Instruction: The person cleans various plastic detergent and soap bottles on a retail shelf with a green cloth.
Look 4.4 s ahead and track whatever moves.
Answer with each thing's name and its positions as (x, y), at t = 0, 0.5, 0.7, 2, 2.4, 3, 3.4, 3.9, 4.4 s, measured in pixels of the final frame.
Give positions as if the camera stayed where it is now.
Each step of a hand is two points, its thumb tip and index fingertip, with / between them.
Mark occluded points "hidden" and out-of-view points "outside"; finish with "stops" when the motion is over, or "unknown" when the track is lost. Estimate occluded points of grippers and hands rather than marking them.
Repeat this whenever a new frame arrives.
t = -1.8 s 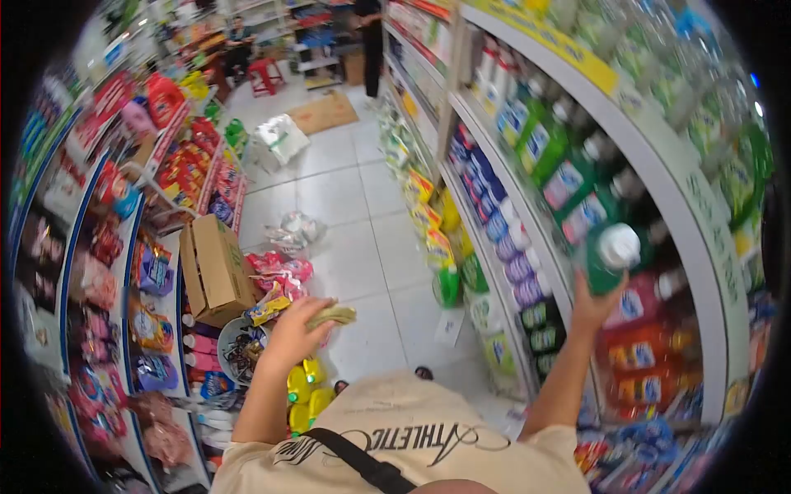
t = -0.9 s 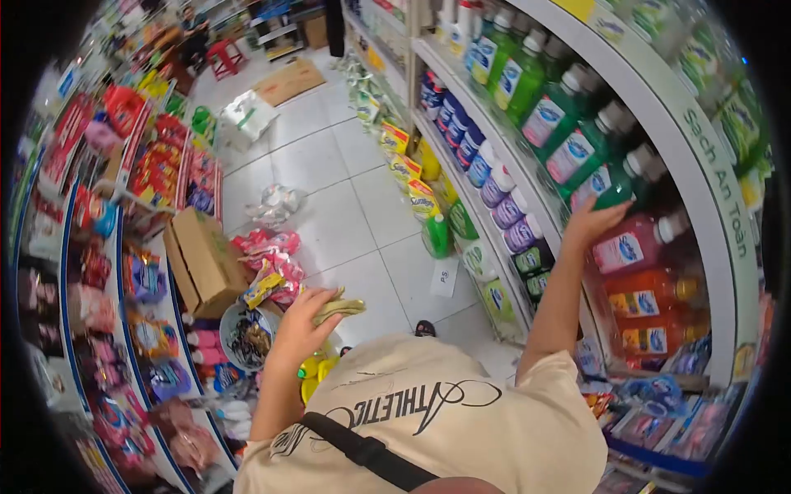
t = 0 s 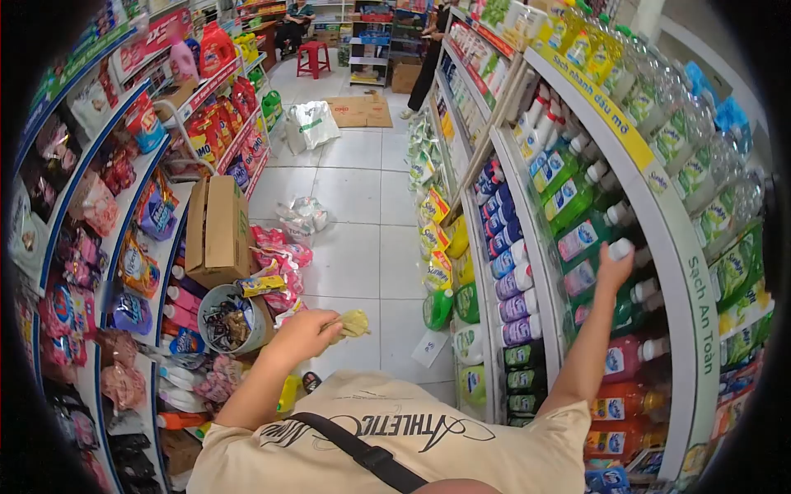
green cloth: (352, 324) (371, 320) (360, 338) (356, 344) (361, 340) (428, 327) (388, 327) (385, 304) (355, 336)
dark green Sunlight bottle: (590, 272) (447, 329) (393, 347) (403, 343) (398, 338) (383, 325) (391, 333) (369, 271) (374, 253)
left hand: (339, 331)/(335, 327) (363, 301)/(374, 292) (374, 318)/(396, 321) (369, 290)/(419, 298) (370, 348)/(369, 316) (372, 346)/(373, 323) (370, 342)/(379, 328) (327, 291)/(340, 268) (310, 285)/(342, 260)
right hand: (603, 244)/(620, 242) (515, 294)/(525, 265) (434, 287)/(442, 272) (431, 299)/(409, 261) (421, 282)/(414, 278) (412, 344)/(414, 337) (386, 368)/(389, 354) (376, 355)/(366, 327) (361, 378)/(338, 364)

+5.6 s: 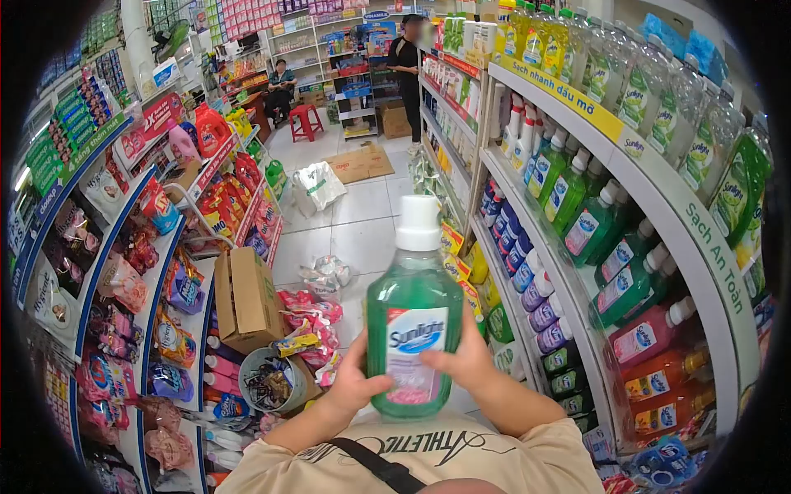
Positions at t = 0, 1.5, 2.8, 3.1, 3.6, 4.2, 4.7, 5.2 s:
green cloth: hidden (399, 384) (362, 341) (408, 338) (387, 307) (365, 270) (383, 277) (410, 258)
dark green Sunlight bottle: (414, 324) (419, 355) (607, 248) stops
lime green Sunlight bottle: (566, 193) (566, 193) (566, 193) (566, 193) (566, 193) (566, 193) (558, 198) (504, 201)
left hand: (390, 379)/(379, 320) (386, 342)/(401, 332) (365, 350)/(352, 330) (411, 347)/(401, 329) (392, 317)/(384, 300) (362, 275)/(341, 254) (387, 282)/(367, 265) (396, 256)/(392, 246)
right hand: (424, 362)/(441, 286) (425, 388)/(452, 328) (597, 257)/(626, 249) (601, 256)/(627, 246) (592, 250)/(618, 240) (556, 178)/(581, 165) (553, 168)/(566, 159) (513, 182)/(519, 155)

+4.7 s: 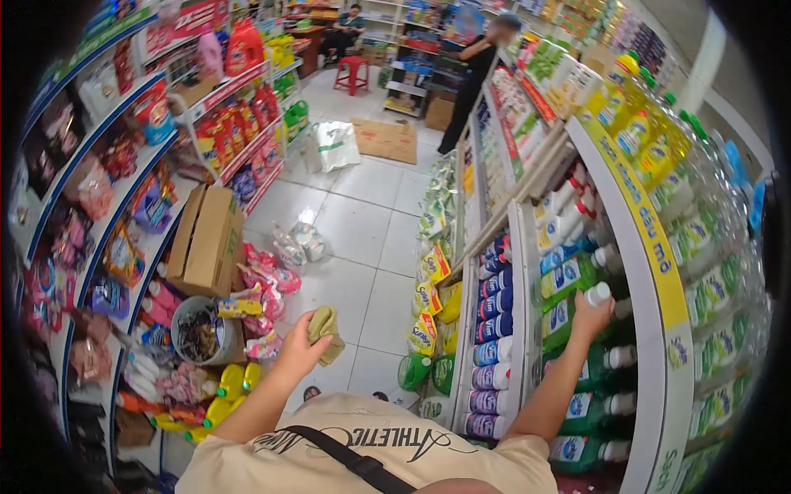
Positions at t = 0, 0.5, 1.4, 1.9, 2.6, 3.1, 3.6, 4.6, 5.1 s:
green cloth: (326, 333) (365, 326) (394, 349) (400, 379) (358, 366) (326, 353) (295, 354) (265, 379) (268, 367)
lime green Sunlight bottle: (566, 316) (506, 324) (385, 375) (402, 391) (381, 344) (327, 311) (320, 293) (237, 314) (292, 362)
left hand: (327, 342)/(314, 311) (350, 320)/(352, 300) (374, 353)/(389, 346) (404, 407)/(397, 356) (357, 398)/(347, 369) (291, 375)/(303, 353) (246, 335)/(274, 335) (211, 385)/(231, 337) (242, 414)/(276, 360)
right hand: (582, 292)/(601, 290) (529, 338)/(558, 307) (390, 398)/(392, 380) (417, 410)/(409, 381) (418, 308)/(441, 276) (304, 398)/(289, 377) (273, 391)/(256, 369) (260, 393)/(261, 346) (307, 402)/(305, 339)

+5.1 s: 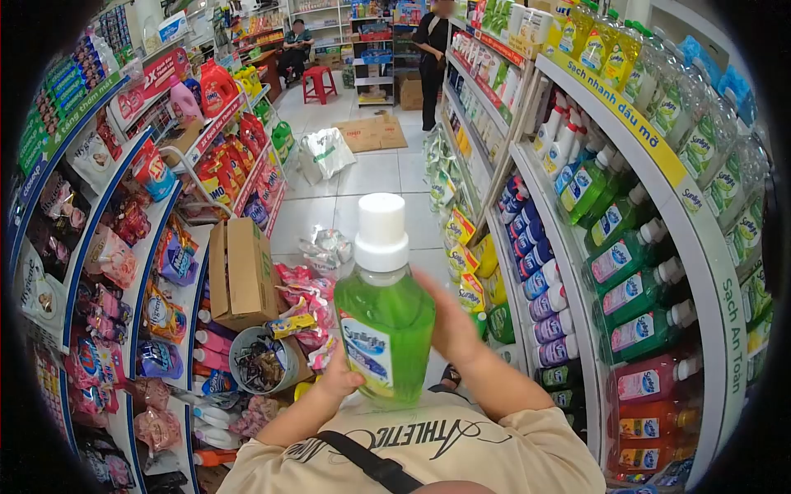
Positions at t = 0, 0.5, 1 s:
lime green Sunlight bottle: (384, 321) (415, 346) (552, 240)
left hand: (360, 378)/(372, 320) (368, 336)/(361, 307) (365, 325)/(364, 314)
right hand: (435, 311)/(407, 269) (406, 349)/(435, 273) (549, 243)/(586, 211)

